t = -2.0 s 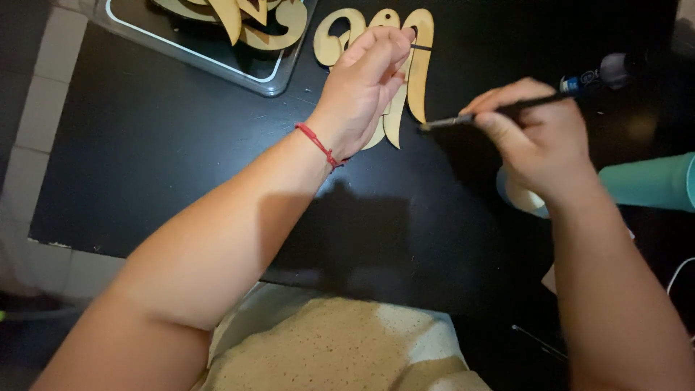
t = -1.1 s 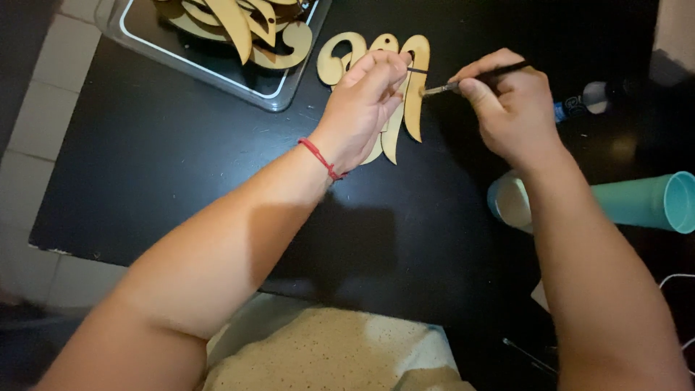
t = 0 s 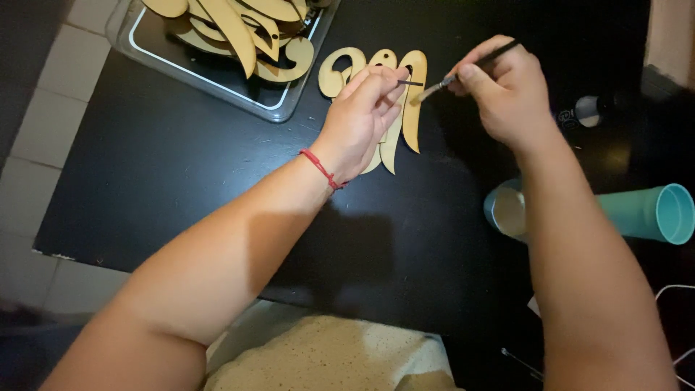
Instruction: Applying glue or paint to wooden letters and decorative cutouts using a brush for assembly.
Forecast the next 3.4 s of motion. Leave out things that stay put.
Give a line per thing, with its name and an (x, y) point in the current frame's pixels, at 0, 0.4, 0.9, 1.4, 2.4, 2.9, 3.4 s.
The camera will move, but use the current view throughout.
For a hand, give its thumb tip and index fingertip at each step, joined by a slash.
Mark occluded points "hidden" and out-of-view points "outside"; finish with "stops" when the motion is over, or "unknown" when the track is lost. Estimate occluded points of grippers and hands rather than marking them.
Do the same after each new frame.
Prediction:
black-handled paintbrush: (469, 70) (468, 65) (467, 52) (498, 124) (480, 54) (634, 252) (629, 377)
small wooden tilde cutout: (410, 83) (408, 83) (406, 83) (405, 82) (403, 84) (458, 165) (486, 210)
left hand: (390, 80)/(398, 73) (389, 79)/(396, 75) (387, 80)/(401, 75) (386, 82)/(404, 75) (385, 81)/(400, 75) (448, 170)/(453, 159) (478, 212)/(480, 200)
right hand: (462, 61)/(463, 64) (447, 66)/(442, 67) (453, 53)/(449, 54) (464, 127)/(460, 128) (466, 52)/(462, 57) (669, 266)/(653, 261) (645, 380)/(642, 385)

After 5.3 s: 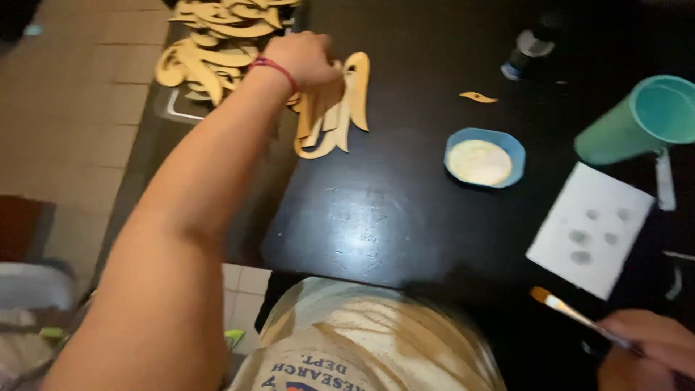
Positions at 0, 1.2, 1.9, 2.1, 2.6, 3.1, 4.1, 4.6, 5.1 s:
black-handled paintbrush: (614, 338) (578, 132) (549, 175) (494, 208) (457, 218) (451, 213) (483, 199) (434, 220) (437, 224)
wooden script letter m: (331, 100) (371, 217) (376, 220) (377, 220) (379, 221) (379, 219) (364, 210) stops
left hand: (340, 69)/(326, 56) (401, 203)/(383, 176) (368, 233)/(380, 182) (368, 235)/(379, 183) (368, 231)/(375, 185) (369, 234)/(371, 183) (345, 190)/(349, 170) (345, 181)/(351, 189) (348, 184)/(351, 190)
right hand: (664, 358)/(623, 326) (526, 138)/(525, 140) (548, 158)/(558, 166) (476, 195)/(491, 200) (438, 197)/(443, 206) (431, 193)/(436, 202) (483, 203)/(490, 200) (414, 196)/(424, 194) (412, 203)/(423, 201)

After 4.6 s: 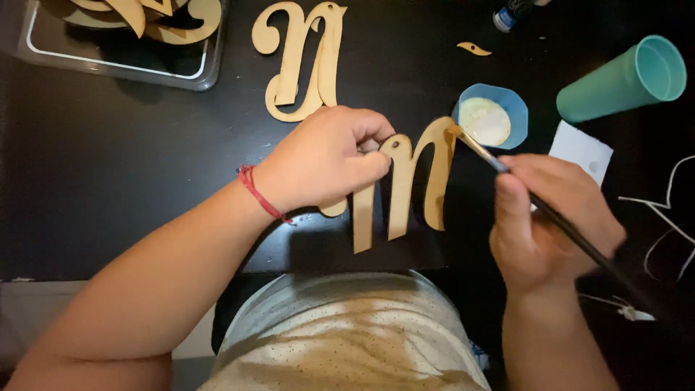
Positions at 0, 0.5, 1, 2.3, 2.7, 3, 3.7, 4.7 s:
black-handled paintbrush: (538, 202) (550, 208) (539, 202) (524, 241) (586, 177) (570, 173) (586, 241) (541, 249)
wooden script letter m: (397, 185) (404, 189) (403, 195) (401, 195) (402, 200) (402, 200) (402, 206) (395, 203)
left hand: (374, 156)/(381, 165) (382, 159)/(389, 168) (383, 162)/(392, 171) (383, 165)/(392, 171) (383, 166)/(392, 174) (381, 168)/(390, 175) (384, 171)/(391, 182) (374, 169)/(382, 181)
right hand: (509, 174)/(511, 169) (518, 183)/(517, 179) (499, 169)/(501, 166) (471, 213)/(475, 215) (537, 143)/(532, 151) (534, 136)/(528, 150) (541, 239)/(536, 233) (486, 240)/(488, 238)

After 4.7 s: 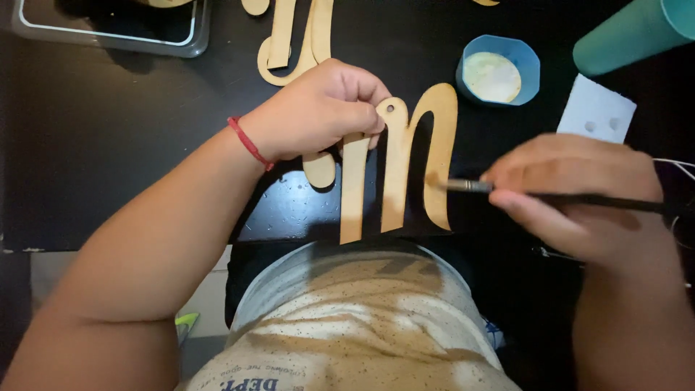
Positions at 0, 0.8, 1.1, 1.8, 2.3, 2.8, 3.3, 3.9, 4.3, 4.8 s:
black-handled paintbrush: (548, 197) (487, 178) (484, 157) (499, 175) (503, 248) (486, 261) (487, 258) (483, 227) (502, 236) (415, 233)
wooden script letter m: (393, 161) (378, 155) (376, 152) (379, 155) (380, 155) (379, 155) (379, 155) (380, 156) (377, 153) (332, 83)
left hand: (369, 125)/(378, 138) (367, 118)/(371, 132) (366, 114)/(359, 128) (366, 110)/(354, 126) (365, 114)/(363, 129) (369, 113)/(362, 127) (368, 113)/(361, 128) (369, 114)/(367, 129) (367, 108)/(363, 123) (307, 55)/(308, 65)
right hand: (489, 192)/(491, 190) (417, 184)/(420, 186) (415, 142)/(424, 144) (425, 159)/(426, 160) (429, 231)/(432, 222) (419, 241)/(420, 239) (412, 238)/(421, 239) (414, 201)/(422, 204) (447, 226)/(449, 220) (405, 236)/(394, 259)

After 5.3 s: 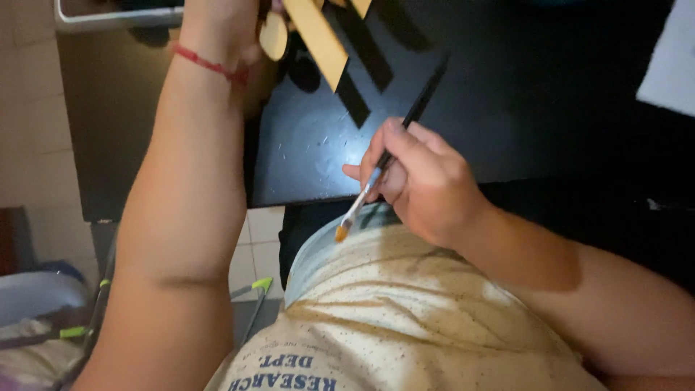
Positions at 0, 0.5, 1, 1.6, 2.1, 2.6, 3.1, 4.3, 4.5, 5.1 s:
black-handled paintbrush: (393, 147) (410, 177) outside outside (547, 5) (520, 43) outside (492, 71) outside (523, 91)
wooden script letter m: (320, 24) (340, 11) outside (363, 12) (375, 31) (372, 40) (371, 49) (374, 60) (376, 55) (374, 49)
left hand: (272, 14)/(273, 26) (259, 9)/(261, 26) outside outside outside/(327, 7) outside/(316, 11) outside/(314, 15) outside/(311, 18) outside/(308, 17) outside/(325, 13)
right hand: (389, 133)/(379, 166) (406, 152)/(406, 178) outside outside outside (454, 42)/(467, 47) outside/(475, 17) (444, 83)/(450, 80) (447, 5)/(459, 18) (459, 102)/(462, 101)

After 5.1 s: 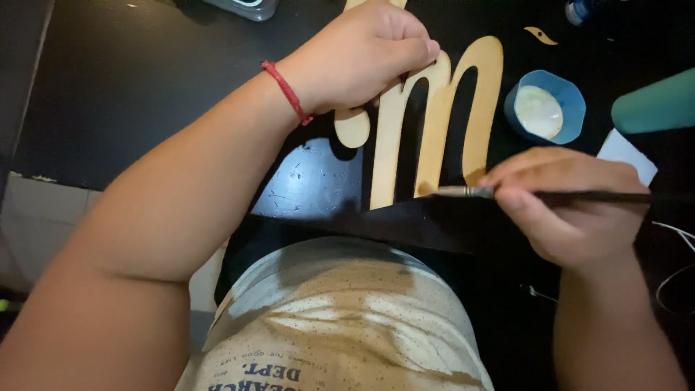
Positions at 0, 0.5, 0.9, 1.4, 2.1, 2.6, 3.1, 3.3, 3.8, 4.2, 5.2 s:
black-handled paintbrush: (548, 195) (562, 196) (561, 202) (585, 118) (606, 65) (584, 122) (584, 102) (609, 65) (600, 78) (603, 72) (641, 133)
wooden script letter m: (432, 117) (434, 114) (434, 112) (433, 131) (433, 139) (434, 142) (435, 149) (435, 146) (437, 141) (443, 138) (460, 131)
left hand: (436, 46)/(407, 75) (436, 44)/(402, 73) (436, 43)/(413, 74) (415, 67)/(424, 100) (405, 80)/(411, 107) (414, 82)/(410, 108) (414, 86)/(408, 111) (410, 84)/(402, 110) (406, 88)/(430, 102) (396, 93)/outside (417, 90)/outside
right hand: (499, 185)/(499, 185) (527, 193)/(524, 192) (523, 192)/(526, 193) (516, 100)/(527, 110) (584, 46)/(594, 63) (538, 111)/(542, 115) (551, 79)/(549, 93) (595, 41)/(593, 67) (576, 54)/(585, 68) (576, 39)/(582, 56) (578, 109)/(575, 116)

